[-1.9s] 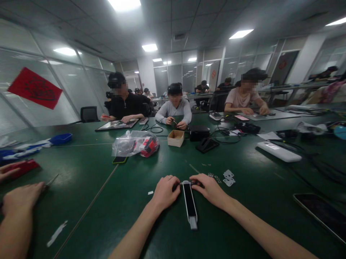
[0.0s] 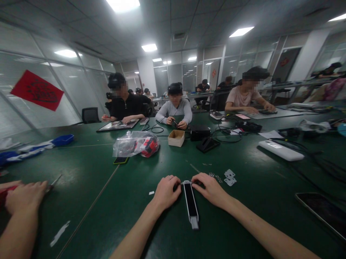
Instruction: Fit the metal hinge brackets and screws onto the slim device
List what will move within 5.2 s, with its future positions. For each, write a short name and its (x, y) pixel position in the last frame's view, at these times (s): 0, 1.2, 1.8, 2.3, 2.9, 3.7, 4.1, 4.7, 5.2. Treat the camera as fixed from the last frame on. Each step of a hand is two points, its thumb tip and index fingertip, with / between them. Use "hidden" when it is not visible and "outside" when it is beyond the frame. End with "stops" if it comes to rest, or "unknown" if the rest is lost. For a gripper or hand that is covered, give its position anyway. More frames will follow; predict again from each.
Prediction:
left hand: (180, 186)/(181, 186) (179, 186)/(180, 186) (179, 187)/(182, 183) (182, 185)/(183, 184) (182, 185)/(183, 184) (181, 186)/(182, 182) (181, 187)/(182, 182) (187, 188)/(187, 185) (193, 192)/(193, 190)
right hand: (193, 185)/(191, 184) (194, 186)/(192, 183) (201, 182)/(196, 179) (221, 173)/(218, 173) (222, 180)/(221, 181) (220, 183)/(223, 186) (218, 183)/(223, 188) (200, 189)/(197, 190) (196, 192)/(192, 190)

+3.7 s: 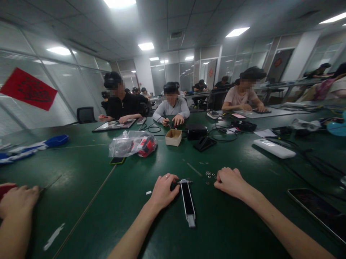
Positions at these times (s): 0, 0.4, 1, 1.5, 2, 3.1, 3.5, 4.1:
small metal washer: hidden hidden (193, 187) (190, 188) (188, 187) (176, 183) (177, 183) (178, 183)
left hand: (178, 185)/(179, 181) (178, 186)/(179, 181) (183, 187)/(184, 184) (189, 191)/(190, 189) (189, 189)/(188, 188) (175, 184)/(176, 184) stops
right hand: (216, 181)/(219, 184) (214, 181)/(219, 186) (196, 188)/(194, 189) (193, 191)/(189, 189) (194, 192)/(186, 190) (196, 184)/(192, 183) stops

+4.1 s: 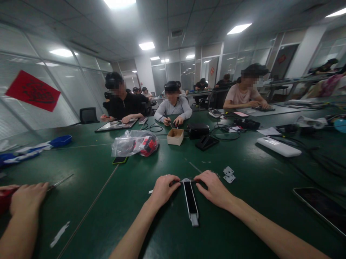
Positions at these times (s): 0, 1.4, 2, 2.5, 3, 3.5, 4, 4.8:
small metal hinge piece: hidden (210, 173) (209, 173) (199, 179) (195, 180) (193, 180) stops
right hand: (198, 183)/(194, 182) (214, 172)/(211, 172) (211, 171)/(210, 175) (200, 181)/(197, 181) (198, 181)/(193, 180) (197, 180)/(193, 180) stops

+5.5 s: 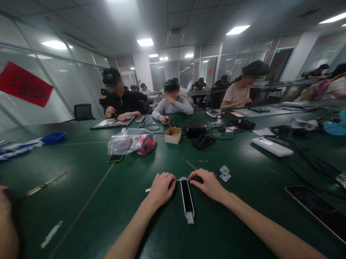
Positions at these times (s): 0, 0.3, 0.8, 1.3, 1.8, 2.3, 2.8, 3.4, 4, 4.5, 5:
right hand: (192, 182)/(189, 179) (192, 182)/(190, 179) (192, 182)/(190, 179) (192, 182)/(190, 179) (191, 182)/(189, 179) (191, 181)/(189, 179) (191, 182)/(189, 179) (213, 171)/(210, 170) (217, 172)/(213, 172) (215, 174)/(215, 176) (210, 170)/(212, 173)

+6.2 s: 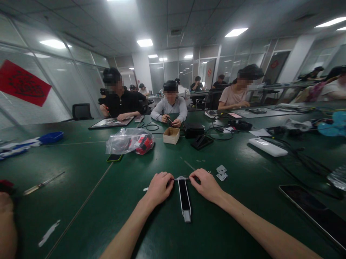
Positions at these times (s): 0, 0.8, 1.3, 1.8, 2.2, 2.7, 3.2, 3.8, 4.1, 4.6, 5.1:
small metal washer: hidden hidden hidden hidden hidden hidden hidden hidden (208, 180) (193, 176) (189, 178)
left hand: (173, 181)/(173, 182) (172, 181)/(174, 182) (172, 181)/(174, 182) (172, 181)/(174, 182) (172, 181)/(174, 182) (172, 181)/(174, 182) (172, 180)/(174, 181) (172, 181)/(174, 181) (169, 182)/(174, 180) (169, 179)/(173, 174) (172, 179)/(175, 176)
right hand: (191, 178)/(190, 180) (191, 179)/(190, 180) (191, 180)/(189, 179) (190, 180)/(188, 179) (190, 180)/(188, 179) (210, 169)/(206, 167) (211, 172)/(210, 173) (211, 178)/(213, 181) (210, 177)/(210, 179) (197, 180)/(193, 180) (194, 179)/(189, 179)

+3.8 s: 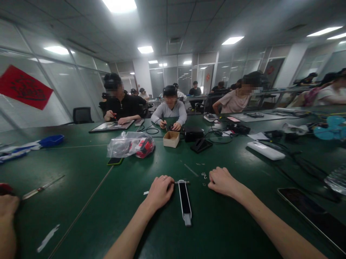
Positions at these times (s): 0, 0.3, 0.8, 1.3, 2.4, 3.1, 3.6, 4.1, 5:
small metal washer: hidden (208, 184) (193, 179) (189, 181) hidden hidden hidden hidden hidden
left hand: (172, 184)/(174, 185) (170, 185)/(174, 183) (169, 182)/(173, 178) (172, 182)/(175, 179) (171, 179)/(173, 177) (173, 185)/(173, 183) (174, 185)/(174, 184) (175, 185)/(175, 184) (174, 186)/(175, 181)
right hand: (211, 182)/(213, 184) (210, 181)/(210, 182) (197, 183)/(193, 184) (194, 182)/(189, 182) (195, 180)/(192, 178) (192, 184)/(189, 183) (192, 183)/(188, 183) (191, 183)/(188, 183) (212, 171)/(209, 171)

